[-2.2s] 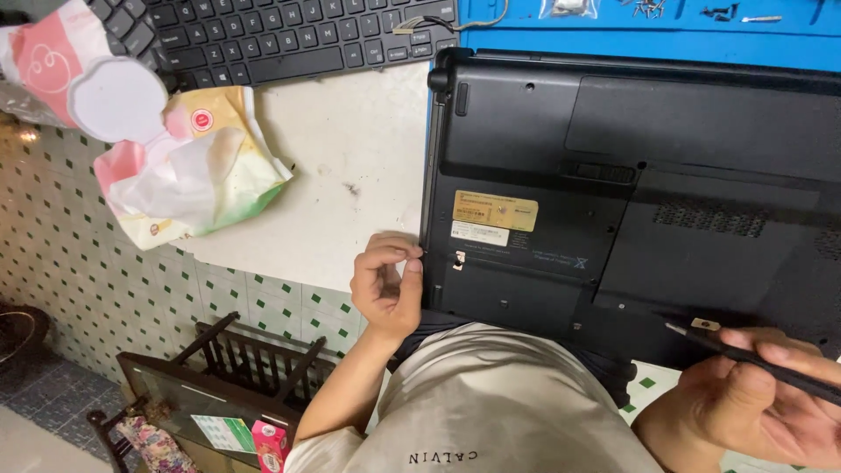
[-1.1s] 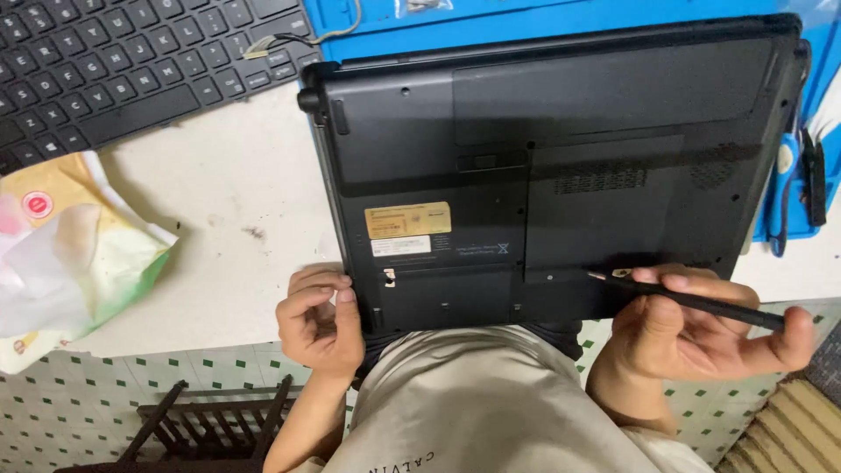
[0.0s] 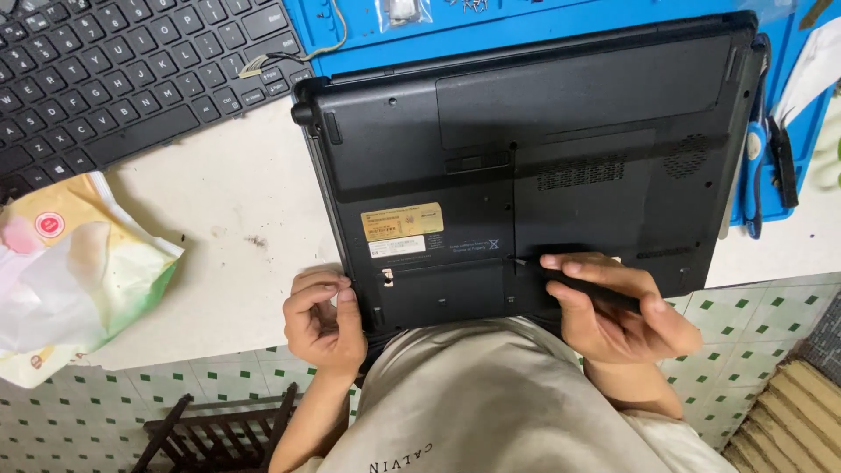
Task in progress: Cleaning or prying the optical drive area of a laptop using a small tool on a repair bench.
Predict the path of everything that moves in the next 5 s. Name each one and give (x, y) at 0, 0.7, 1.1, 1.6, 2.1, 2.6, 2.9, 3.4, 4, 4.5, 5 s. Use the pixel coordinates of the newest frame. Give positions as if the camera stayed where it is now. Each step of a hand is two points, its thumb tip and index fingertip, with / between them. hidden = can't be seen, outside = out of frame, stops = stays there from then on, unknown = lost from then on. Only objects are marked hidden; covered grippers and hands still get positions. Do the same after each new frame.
black precision screwdriver: (586, 286) (563, 294) (835, 301) outside outside outside outside (832, 216) outside outside outside
right hand: (560, 289)/(655, 307) (540, 282)/(609, 312) (824, 278)/outside (838, 227)/outside (838, 200)/outside (782, 205)/outside (781, 206)/outside (779, 209)/outside (808, 211)/outside (797, 205)/outside (781, 194)/outside

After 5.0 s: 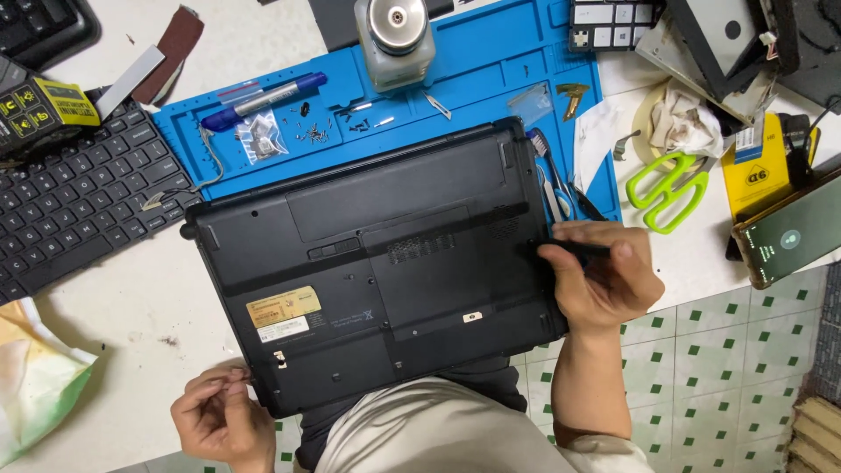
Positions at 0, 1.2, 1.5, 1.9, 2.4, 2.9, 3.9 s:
left hand: (234, 380)/(221, 390) (235, 379)/(222, 389) (236, 379)/(223, 389) (236, 377)/(222, 388) (238, 377)/(226, 388) (238, 379)/(225, 389) (428, 353)/(402, 308)
right hand: (550, 242)/(624, 249) (537, 265)/(624, 253) (548, 264)/(615, 257) (547, 244)/(630, 256) (569, 246)/(627, 257) stops

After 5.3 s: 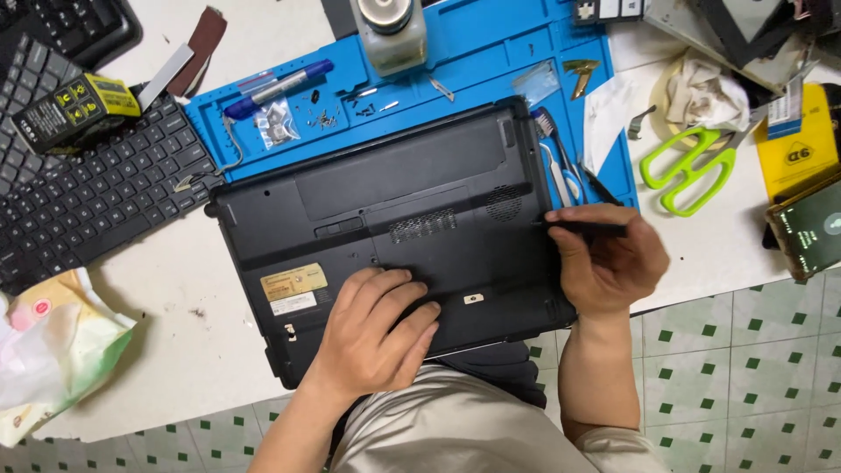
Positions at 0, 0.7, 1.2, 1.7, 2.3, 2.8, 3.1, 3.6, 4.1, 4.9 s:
black precision screwdriver: (583, 227) (559, 237) (563, 231) (571, 228) (575, 226) (574, 219) (586, 217) (583, 217) (581, 218) (576, 231)
left hand: (434, 325)/(433, 309) (193, 352)/(177, 358) (204, 350)/(183, 354) (208, 348)/(189, 356) (211, 356)/(192, 362) (212, 352)/(194, 360) (210, 354)/(193, 362) (210, 353)/(196, 356) (206, 351)/(193, 355) (206, 360)/(192, 374)
right hand: (561, 224)/(643, 225) (545, 236)/(586, 242) (556, 227)/(602, 240) (565, 226)/(617, 235) (573, 226)/(620, 231) (570, 225)/(617, 220) (584, 219)/(634, 210) (589, 224)/(629, 211) (578, 222)/(622, 211) (550, 231)/(616, 229)

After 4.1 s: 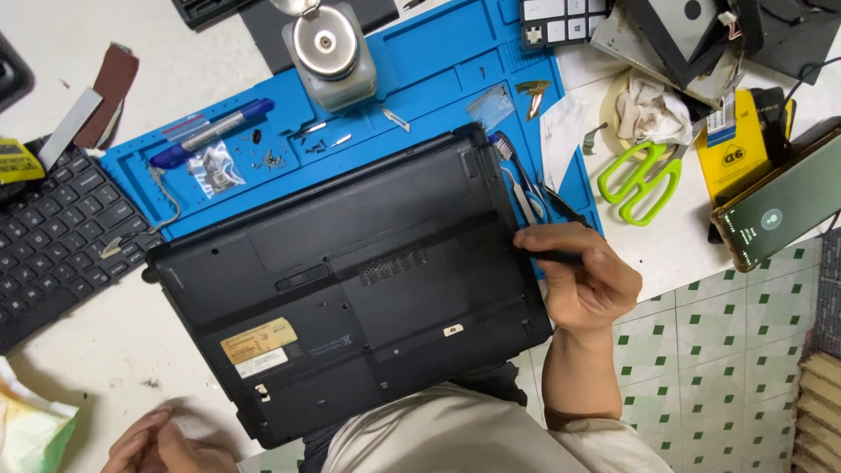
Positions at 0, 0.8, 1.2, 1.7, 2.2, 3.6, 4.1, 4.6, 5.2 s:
black precision screwdriver: (552, 256) (547, 268) (548, 269) (552, 269) (563, 276) (617, 277) (612, 276) (585, 252) (568, 252)
left hand: (163, 426)/(148, 436) (164, 438)/(149, 458) (160, 436)/(149, 455) (174, 431)/(153, 447) (168, 429)/(153, 446) (182, 424)/(181, 419) (180, 421)/(178, 417) (166, 419)/(171, 416) (166, 405)/(167, 411)
right hand: (548, 255)/(593, 253) (521, 265)/(589, 271) (532, 265)/(596, 278) (537, 263)/(603, 283) (550, 265)/(622, 296) (595, 277)/(686, 292) (588, 275)/(681, 293) (565, 257)/(650, 259) (545, 258)/(620, 262)

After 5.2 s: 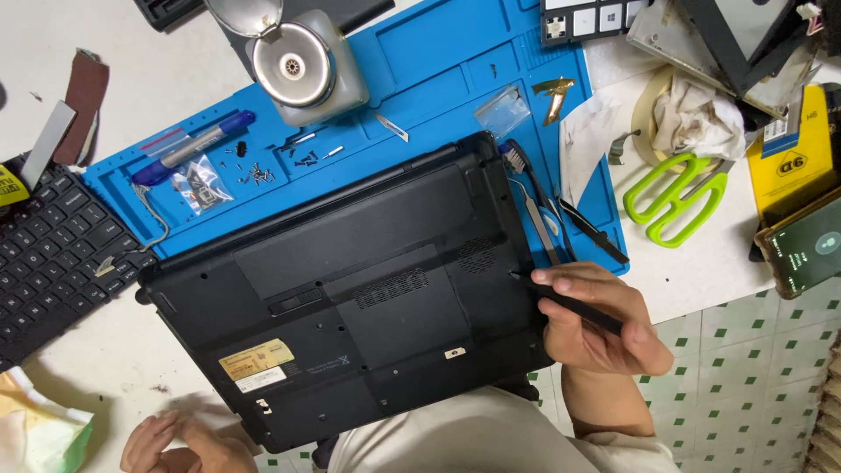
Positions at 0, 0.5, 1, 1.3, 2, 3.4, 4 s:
left hand: (167, 414)/(167, 423) (177, 427)/(174, 434) (177, 428)/(173, 436) (178, 428)/(173, 438) (176, 425)/(175, 435) (179, 424)/(177, 432) (182, 424)/(178, 434)
right hand: (547, 300)/(630, 332) (531, 298)/(596, 343) (549, 294)/(605, 327) (539, 304)/(596, 324) (541, 303)/(613, 335) (535, 293)/(614, 334) (543, 292)/(627, 334)

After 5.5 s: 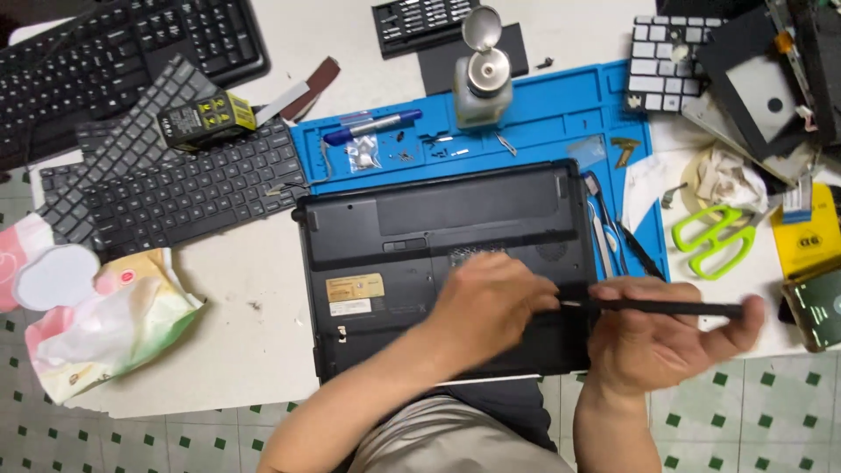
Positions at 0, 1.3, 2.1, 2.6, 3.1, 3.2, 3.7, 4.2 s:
black precision screwdriver: (660, 306) (507, 339) (312, 343) (283, 355) (276, 353) (282, 349) stops
left hand: (555, 296)/(553, 295) (258, 313)/(261, 304) (276, 333)/(275, 333) (247, 340)/(244, 354) (244, 343)/(239, 356) (246, 342)/(240, 355) (241, 345)/(237, 357) (248, 344)/(241, 357)
right hand: (632, 307)/(755, 305) (495, 335)/(553, 352) (319, 346)/(322, 335) (296, 351)/(268, 361) (287, 352)/(262, 354) (294, 347)/(269, 352) (293, 347)/(276, 343) (288, 344)/(275, 337)

